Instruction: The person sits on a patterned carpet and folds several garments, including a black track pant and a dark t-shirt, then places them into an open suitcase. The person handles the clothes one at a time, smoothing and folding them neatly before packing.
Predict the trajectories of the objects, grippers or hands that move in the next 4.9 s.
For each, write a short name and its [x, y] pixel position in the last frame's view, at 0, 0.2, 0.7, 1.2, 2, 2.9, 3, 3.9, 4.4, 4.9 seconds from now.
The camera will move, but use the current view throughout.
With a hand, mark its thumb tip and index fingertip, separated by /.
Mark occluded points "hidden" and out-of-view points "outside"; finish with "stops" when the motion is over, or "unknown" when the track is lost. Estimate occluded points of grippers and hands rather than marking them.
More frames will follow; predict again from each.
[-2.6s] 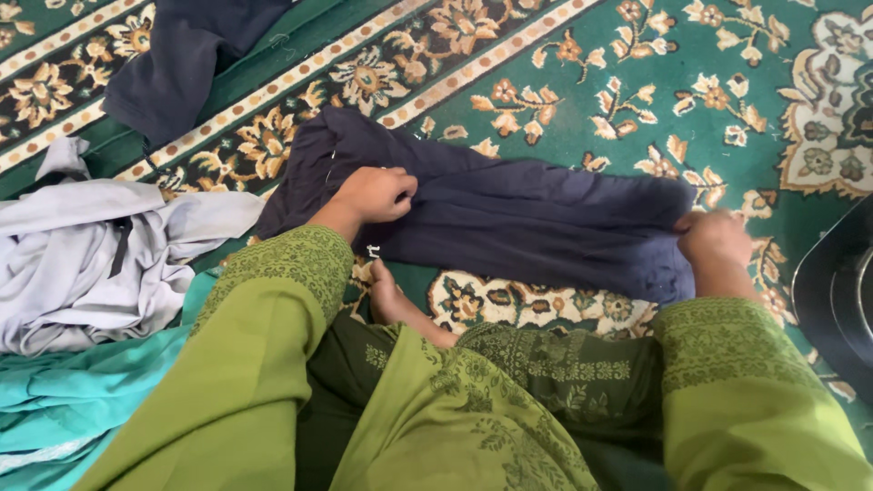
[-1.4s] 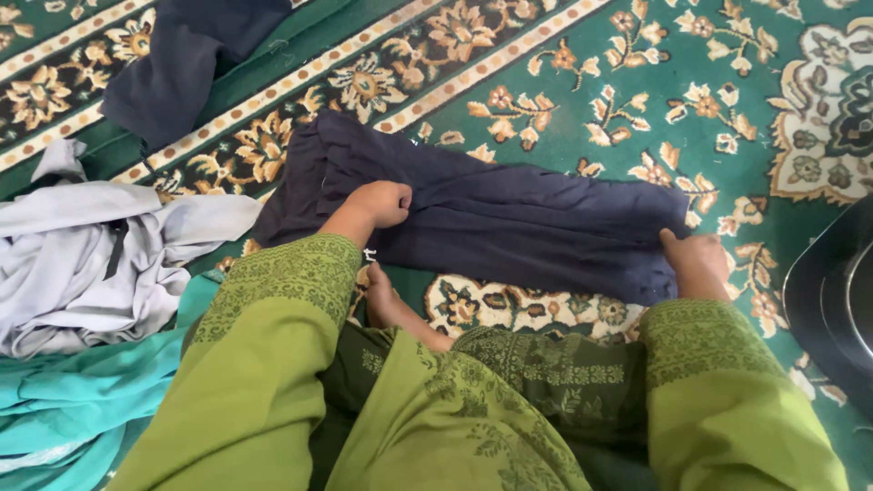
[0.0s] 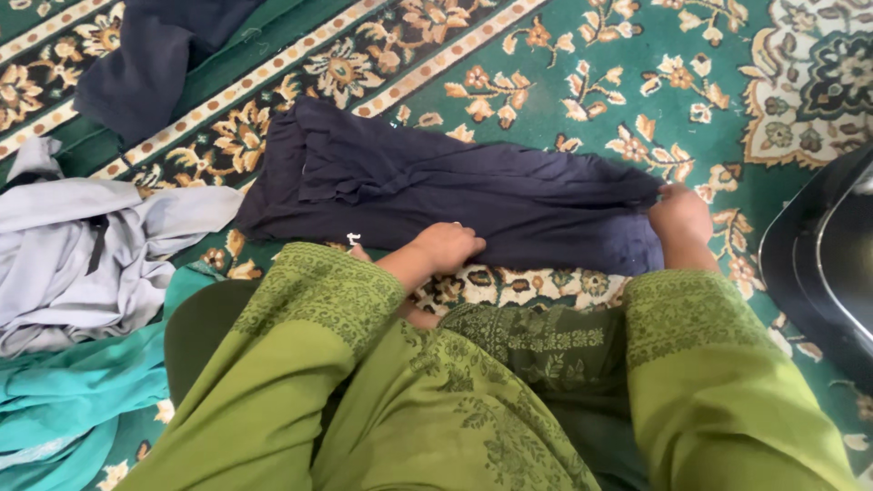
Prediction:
dark navy Motorsport t-shirt: [450, 198] [448, 198] [448, 197] [444, 200] [447, 200] [402, 198] [396, 201] [386, 195] stops
left hand: [464, 257]/[473, 253] [465, 250]/[468, 245] [447, 229]/[458, 215] [423, 205]/[430, 186] [402, 194]/[405, 185] [477, 180]/[501, 195] [479, 193]/[492, 198] [399, 180]/[400, 166] [384, 174]/[378, 148] [389, 183]/[372, 173]
right hand: [659, 202]/[664, 190] [669, 190]/[683, 174] [707, 180]/[699, 173] [638, 207]/[658, 216] [641, 218]/[665, 241] [515, 215]/[529, 172] [502, 224]/[510, 182] [526, 209]/[546, 182] [514, 212]/[527, 194] [512, 213]/[527, 193]

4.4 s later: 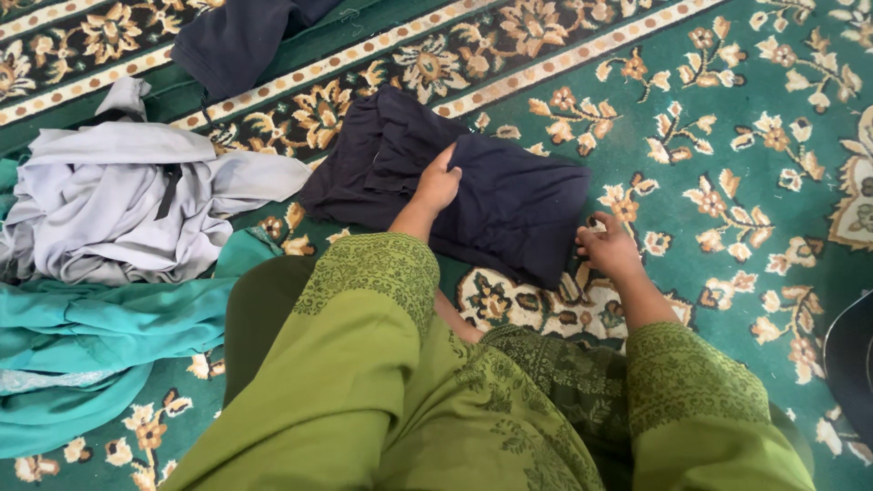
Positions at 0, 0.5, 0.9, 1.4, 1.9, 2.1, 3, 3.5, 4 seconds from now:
dark navy Motorsport t-shirt: [450, 188] [452, 189] [454, 187] [450, 190] [484, 194] [588, 243] [540, 228] [558, 222] [620, 196]
left hand: [459, 166]/[459, 139] [461, 176]/[445, 163] [462, 177]/[446, 168] [464, 180]/[451, 162] [534, 211]/[516, 182] [630, 258]/[620, 232] [494, 186]/[490, 164] [504, 185]/[495, 174] [500, 171]/[534, 194]
right hand: [580, 230]/[596, 215] [580, 232]/[597, 215] [555, 254]/[568, 267] [562, 227]/[584, 224] [592, 218]/[593, 197] [694, 243]/[689, 218] [603, 224]/[620, 227] [605, 212]/[613, 195] [587, 290]/[568, 238]

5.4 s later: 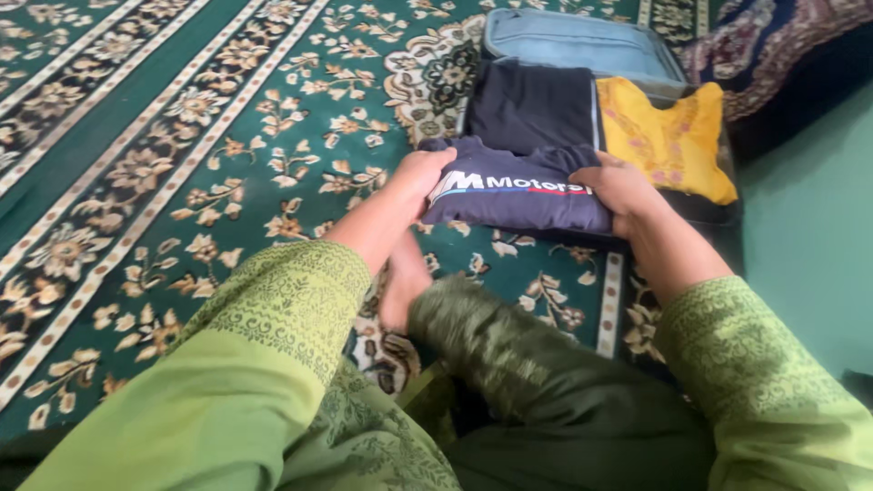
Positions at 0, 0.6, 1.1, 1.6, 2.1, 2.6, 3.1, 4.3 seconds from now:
dark navy Motorsport t-shirt: [514, 185] [699, 106] [667, 145] [684, 138] [690, 158] stops
left hand: [453, 151]/[460, 163] [641, 97]/[629, 84] [627, 147]/[607, 128] [611, 137]/[605, 96] [613, 149]/[605, 113] [564, 147]/[558, 118] [552, 156]/[546, 127] [567, 217]/[577, 166]
right hand: [574, 177]/[573, 161] [758, 111]/[778, 79] [715, 170]/[731, 155] [628, 118]/[646, 95] [621, 144]/[635, 125] [622, 148]/[636, 130] [555, 142]/[562, 119] [619, 198]/[636, 173]

